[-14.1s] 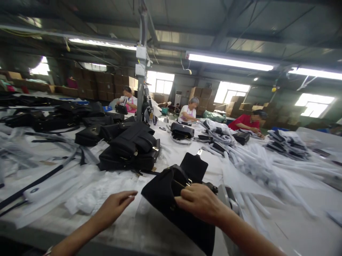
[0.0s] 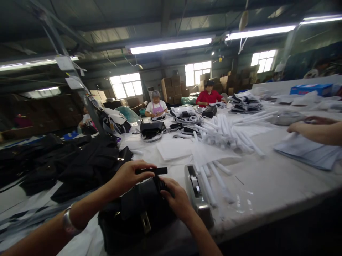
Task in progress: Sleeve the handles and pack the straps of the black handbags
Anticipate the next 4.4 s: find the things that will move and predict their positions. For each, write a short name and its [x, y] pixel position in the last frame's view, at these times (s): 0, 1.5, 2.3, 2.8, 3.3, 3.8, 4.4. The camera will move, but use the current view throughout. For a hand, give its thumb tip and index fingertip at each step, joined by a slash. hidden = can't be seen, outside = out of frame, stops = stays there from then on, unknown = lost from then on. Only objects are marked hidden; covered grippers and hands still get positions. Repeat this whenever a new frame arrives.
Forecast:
black handbag with gold buckles: [136, 217] [132, 225] [134, 225] [136, 224] [132, 230] [132, 229] [133, 226]
black strap in translucent sleeve: [131, 178] [158, 198] [157, 191] [157, 190] [155, 197] [157, 202] [164, 209]
left hand: [154, 174]/[157, 168] [159, 197]/[155, 202] [156, 196]/[153, 198] [156, 194]/[153, 199] [155, 219]/[160, 206] [155, 212]/[158, 204] [156, 210]/[159, 201]
right hand: [163, 191]/[160, 178] [157, 205]/[159, 196] [156, 203]/[160, 193] [159, 203]/[161, 194] [158, 212]/[161, 206] [170, 211]/[170, 214] [198, 223]/[196, 226]

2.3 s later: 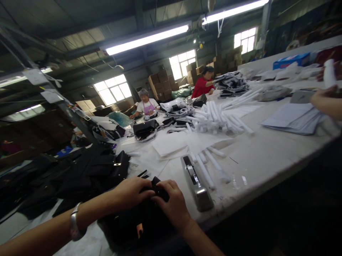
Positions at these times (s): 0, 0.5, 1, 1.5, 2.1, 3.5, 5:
black strap in translucent sleeve: [154, 186] [154, 185] [153, 192] [155, 196] [163, 201] [159, 189] [158, 187]
left hand: [153, 191]/[150, 193] [153, 189]/[151, 194] [155, 212]/[158, 199] [154, 206]/[156, 198] [154, 204]/[157, 195] [158, 196]/[157, 195] [158, 196]/[162, 190]
right hand: [154, 197]/[156, 187] [157, 196]/[158, 188] [157, 205]/[159, 199] [169, 201]/[168, 204] [197, 206]/[196, 210] [163, 196]/[164, 195] [163, 196]/[164, 193]

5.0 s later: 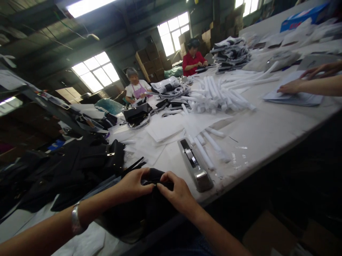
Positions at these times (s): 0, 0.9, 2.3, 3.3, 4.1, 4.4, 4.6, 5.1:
black handbag with gold buckles: [136, 212] [144, 205] [144, 205] [144, 205] [142, 210] [133, 218] [127, 221] [122, 229]
black strap in translucent sleeve: [154, 176] [122, 183] [17, 192] outside outside [128, 252] [129, 252] outside
left hand: [155, 186]/[159, 179] [114, 188]/[123, 186] [25, 211]/[44, 199] outside [103, 220]/[109, 205] [68, 225]/[84, 212] [56, 229]/[72, 215] [69, 230]/[75, 208]
right hand: [160, 185]/[162, 182] [118, 174]/[124, 177] outside/[27, 170] unknown

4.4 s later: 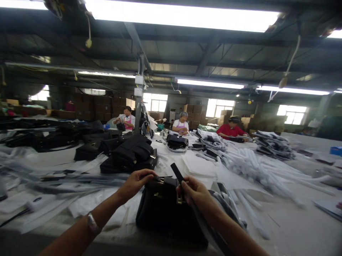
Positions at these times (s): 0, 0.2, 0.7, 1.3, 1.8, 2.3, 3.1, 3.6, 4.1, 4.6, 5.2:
black handbag with gold buckles: [170, 212] [167, 210] [166, 212] [166, 213] [165, 213] [166, 218] [167, 216] [171, 218] [176, 217] [170, 218] [168, 219]
black strap in translucent sleeve: [199, 215] [195, 218] [188, 211] [190, 213] [193, 223] [191, 222] [190, 217] [184, 210] [185, 203] [186, 209] [185, 210]
left hand: [154, 175]/[157, 176] [151, 172]/[153, 172] [164, 177]/[165, 168] [165, 177]/[164, 169] [165, 178]/[167, 170] [170, 180]/[174, 176] [165, 169]/[167, 170] [183, 189]/[185, 189] [175, 183]/[180, 178] [175, 186]/[176, 177] [175, 189]/[176, 184]
right hand: [180, 180]/[179, 183] [175, 180]/[174, 183] [174, 172]/[169, 172] [178, 171]/[173, 174] [170, 177]/[167, 187] [168, 186]/[165, 189] [162, 168]/[161, 156] [189, 108]/[183, 115] [192, 172]/[190, 163] [195, 180]/[191, 177] [199, 182]/[190, 181]

